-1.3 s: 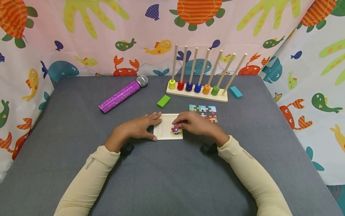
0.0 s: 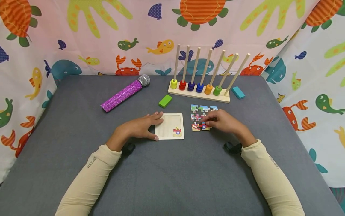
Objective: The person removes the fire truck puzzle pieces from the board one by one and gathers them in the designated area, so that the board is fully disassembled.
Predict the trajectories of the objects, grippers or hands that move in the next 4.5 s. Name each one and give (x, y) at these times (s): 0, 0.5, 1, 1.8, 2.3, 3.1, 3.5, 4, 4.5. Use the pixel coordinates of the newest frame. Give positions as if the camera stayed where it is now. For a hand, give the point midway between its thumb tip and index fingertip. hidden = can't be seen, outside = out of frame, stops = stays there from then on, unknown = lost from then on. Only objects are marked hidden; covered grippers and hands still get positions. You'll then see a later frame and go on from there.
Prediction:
fire truck corner puzzle piece: (177, 131) (177, 131) (177, 131) (177, 131) (177, 132) (177, 132) (177, 132) (182, 126) (195, 124)
right hand: (204, 122) (206, 123) (202, 122) (180, 126) (177, 128) (176, 127) (176, 129) (181, 123) (194, 121)

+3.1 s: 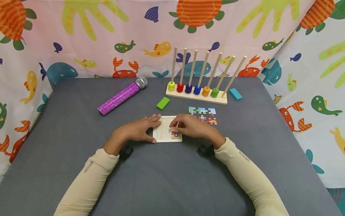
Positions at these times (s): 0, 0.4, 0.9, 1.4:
fire truck corner puzzle piece: (175, 134) (175, 134) (180, 128) (193, 126)
right hand: (173, 129) (174, 131) (179, 125) (192, 123)

